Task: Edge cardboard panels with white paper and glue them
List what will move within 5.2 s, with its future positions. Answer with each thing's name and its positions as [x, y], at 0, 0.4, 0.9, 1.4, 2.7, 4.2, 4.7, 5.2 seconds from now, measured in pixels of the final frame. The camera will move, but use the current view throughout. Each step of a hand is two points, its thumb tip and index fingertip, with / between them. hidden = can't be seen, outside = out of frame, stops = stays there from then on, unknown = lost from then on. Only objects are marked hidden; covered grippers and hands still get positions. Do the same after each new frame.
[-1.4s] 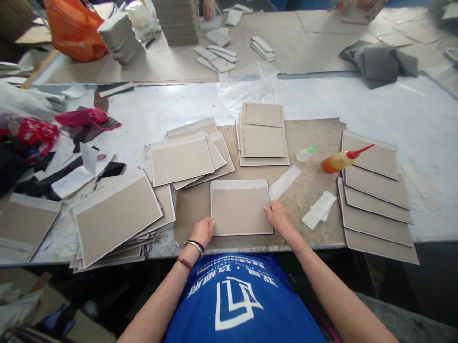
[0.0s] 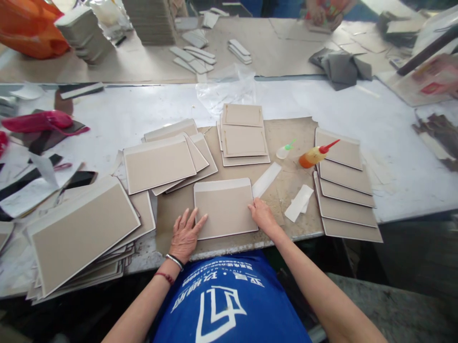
left hand: [193, 228]/[206, 217] [192, 228]/[206, 217] [208, 239]/[204, 216] [208, 239]/[204, 216] [208, 238]/[204, 215] stops
right hand: [250, 207]/[252, 206] [250, 207]/[251, 205] [250, 207]/[251, 206] [250, 207]/[252, 207] [250, 207]/[253, 206] [250, 207]/[252, 206] [241, 204]/[244, 199] [221, 212]/[222, 195]

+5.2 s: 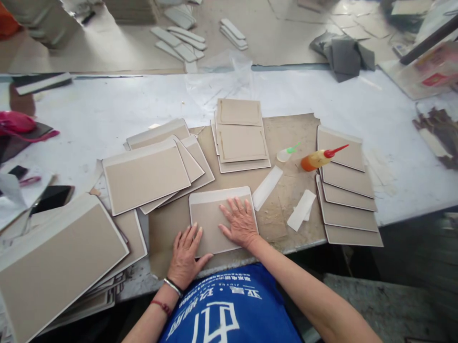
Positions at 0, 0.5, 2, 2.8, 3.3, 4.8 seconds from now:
brown cardboard panel: [223, 225] [225, 222] [216, 225] [220, 220] [219, 218] [129, 189]
white backing sheet: [223, 221] [223, 220] [216, 225] [218, 217] [217, 215] [127, 185]
left hand: [207, 251]/[203, 229] [189, 240]/[193, 231] [187, 245]/[185, 236] [187, 237]/[191, 230] [181, 236]/[184, 226] unknown
right hand: [221, 226]/[221, 206] [254, 219]/[253, 212] [247, 223]/[241, 216] [247, 217]/[243, 208] [240, 216]/[239, 205] [225, 171]/[221, 171]

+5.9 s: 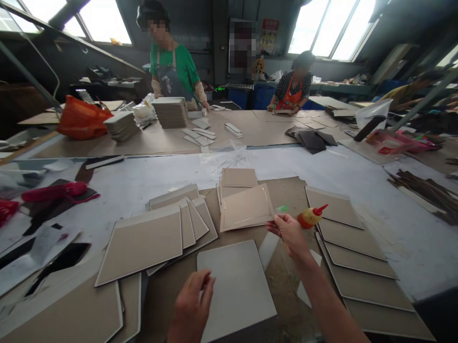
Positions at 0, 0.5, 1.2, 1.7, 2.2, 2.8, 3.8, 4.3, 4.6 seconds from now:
brown cardboard panel: [246, 208] [240, 239] [240, 221] [234, 249] [238, 281] [233, 289] stops
left hand: [210, 283]/[209, 276] [222, 283]/[228, 277] [219, 288]/[217, 288] [233, 302]/[231, 309] [191, 309]/[194, 306] [201, 324]/outside [202, 328]/outside stops
right hand: [271, 215]/[276, 219] [286, 263]/[291, 266] [251, 299]/[242, 308] [261, 303]/[270, 322] [272, 317]/[287, 335] [269, 298]/[273, 308] stops

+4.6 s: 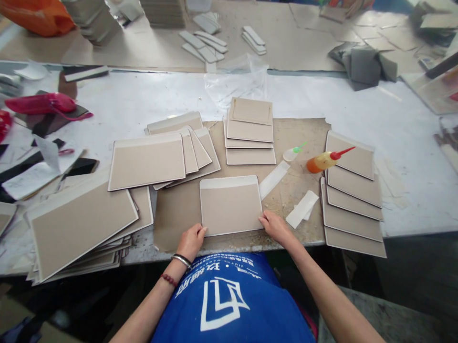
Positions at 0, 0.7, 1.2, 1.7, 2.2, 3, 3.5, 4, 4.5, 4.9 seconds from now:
left hand: [205, 228]/[201, 238] [205, 229]/[203, 237] [205, 229]/[203, 238] [205, 228]/[211, 217] [209, 232]/[211, 217] stops
right hand: [262, 218]/[263, 223] [262, 218]/[263, 223] [262, 218]/[262, 222] [262, 218]/[262, 222] [262, 217]/[263, 221] [262, 217]/[262, 220] [262, 218]/[262, 220] [262, 216]/[260, 218] [266, 210]/[264, 214] [260, 219]/[262, 215]

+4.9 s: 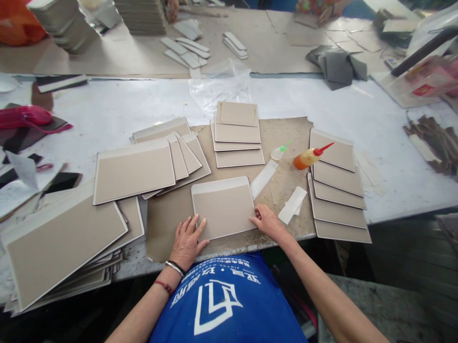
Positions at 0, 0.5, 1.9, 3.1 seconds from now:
right hand: [253, 218]/[255, 215] [255, 227]/[253, 214] [256, 226]/[253, 213] [227, 215]/[226, 197]

